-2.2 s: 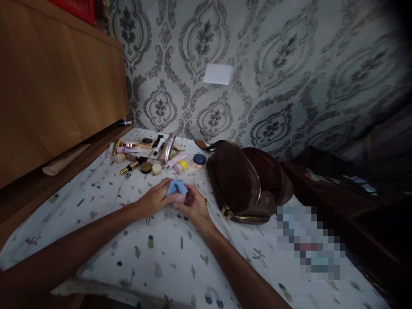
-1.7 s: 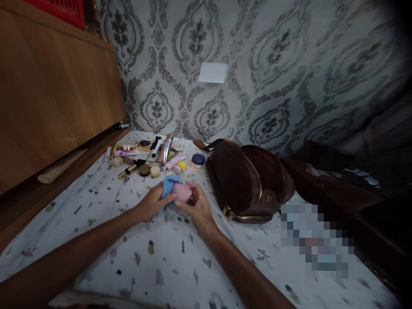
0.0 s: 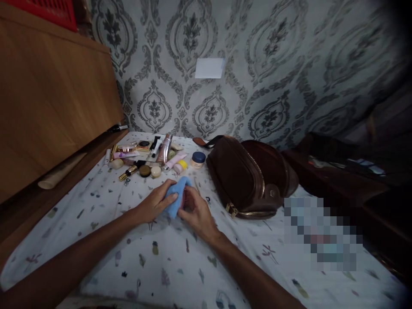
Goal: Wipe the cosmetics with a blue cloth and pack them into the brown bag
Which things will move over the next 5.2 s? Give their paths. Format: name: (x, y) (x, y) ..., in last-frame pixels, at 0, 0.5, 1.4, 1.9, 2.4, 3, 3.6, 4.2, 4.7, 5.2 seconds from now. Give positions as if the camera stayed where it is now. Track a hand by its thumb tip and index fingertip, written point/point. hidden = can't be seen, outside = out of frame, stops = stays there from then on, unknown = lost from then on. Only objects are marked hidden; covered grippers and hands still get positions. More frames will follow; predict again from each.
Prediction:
blue cloth: (176, 196) (166, 205) (164, 209) (169, 206) (170, 204) (169, 207) (169, 208) (162, 187) (170, 189) (177, 180)
pink cosmetic jar: (184, 198) (179, 201) (174, 205) (183, 200) (183, 197) (183, 194) (185, 191) (187, 191) (183, 195) (179, 198)
left hand: (178, 193)/(179, 190) (172, 181)/(180, 185) (172, 182)/(177, 190) (174, 185)/(178, 185) (173, 188)/(179, 188) (174, 196)/(180, 186) (180, 205)/(180, 186) (167, 190)/(165, 189) (177, 194)/(177, 180) (183, 204)/(183, 186)
right hand: (173, 209)/(178, 189) (172, 210)/(176, 188) (175, 212)/(169, 196) (173, 209)/(177, 193) (173, 209)/(179, 186) (175, 207)/(178, 188) (183, 202)/(181, 185) (189, 191)/(188, 187) (175, 205)/(181, 187) (175, 210)/(178, 188)

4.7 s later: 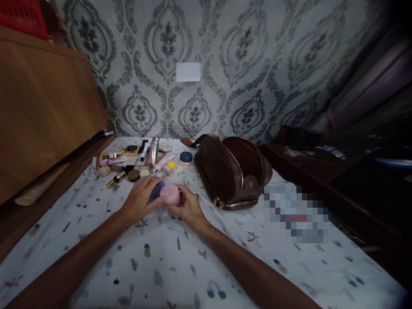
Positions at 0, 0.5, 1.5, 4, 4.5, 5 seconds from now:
blue cloth: (156, 191) (163, 180) (163, 196) stops
pink cosmetic jar: (171, 195) (167, 198) (272, 154) hidden hidden hidden
left hand: (164, 195)/(164, 181) (171, 203)/(170, 186) (252, 178)/(255, 168) (237, 196)/(248, 192) stops
right hand: (164, 205)/(169, 187) (164, 210)/(166, 188) (267, 158)/(270, 146) unknown

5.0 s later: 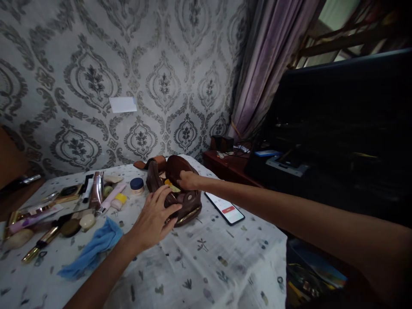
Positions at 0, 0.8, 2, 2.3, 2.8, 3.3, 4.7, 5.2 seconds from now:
blue cloth: (95, 247) (95, 247) (56, 269) (51, 273) (50, 273) (46, 279) hidden hidden
left hand: (172, 214)/(181, 206) (174, 213)/(182, 206) (112, 233)/(115, 223) (111, 233)/(114, 228) (112, 238)/(112, 231) (111, 238)/(112, 232) unknown

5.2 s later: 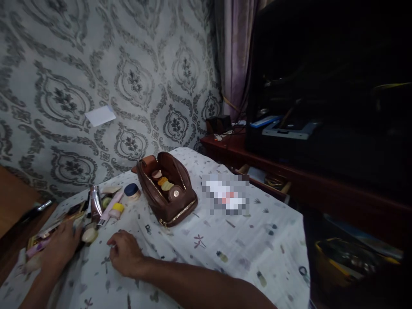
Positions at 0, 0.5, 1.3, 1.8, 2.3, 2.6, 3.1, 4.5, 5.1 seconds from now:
blue cloth: hidden hidden (71, 252) (59, 267) (52, 269) (55, 267) (67, 258) hidden hidden
left hand: (78, 230)/(82, 226) (83, 229)/(83, 229) (78, 247)/(78, 242) (68, 228)/(73, 226) (82, 231)/(86, 228) (83, 226)/(86, 227) (78, 221)/(84, 215) (107, 196)/(104, 193) (110, 195)/(107, 192)
right hand: (112, 251)/(106, 245) (113, 251)/(106, 248) (113, 250)/(104, 252) (112, 251)/(103, 254) (112, 252)/(103, 254) (114, 250)/(105, 252) (114, 250)/(105, 253) stops

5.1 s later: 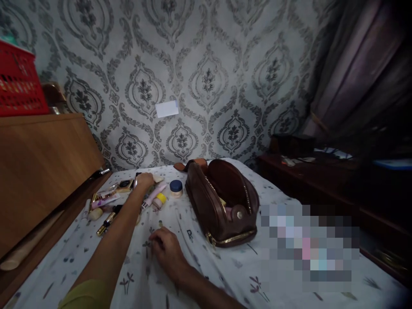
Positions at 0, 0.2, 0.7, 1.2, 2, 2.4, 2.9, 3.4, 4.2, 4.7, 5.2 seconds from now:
blue cloth: hidden hidden hidden hidden (126, 245) (113, 240) (149, 224) (130, 226) (133, 226) (131, 230) (122, 244)
amber bottle with white cap: hidden hidden hidden hidden (146, 234) (143, 237) (147, 238) (141, 239) (140, 241) (139, 245) (141, 242)
right hand: (157, 243)/(148, 242) (157, 243)/(148, 243) (156, 243)/(148, 242) (157, 243)/(149, 242) (157, 224)/(158, 219) (154, 227)/(154, 222) (150, 231)/(152, 228) (150, 229)/(152, 222) stops

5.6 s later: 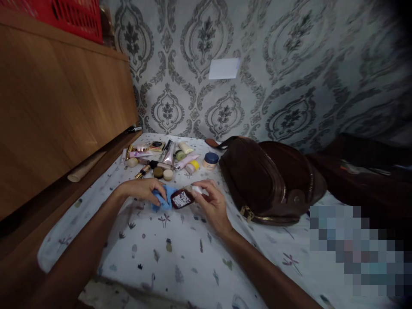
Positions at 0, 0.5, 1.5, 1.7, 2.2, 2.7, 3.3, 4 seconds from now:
blue cloth: (164, 197) (175, 179) (161, 198) (172, 187) (174, 202) (179, 194) (175, 190) (175, 198)
amber bottle with white cap: (183, 197) (181, 198) (184, 197) (184, 199) (190, 194) (187, 206) stops
left hand: (162, 208)/(168, 206) (175, 184)/(180, 179) (158, 203)/(166, 205) (174, 192)/(183, 189) (161, 212)/(173, 217) (181, 201)/(188, 196) (177, 196)/(183, 191) (179, 200)/(180, 194)

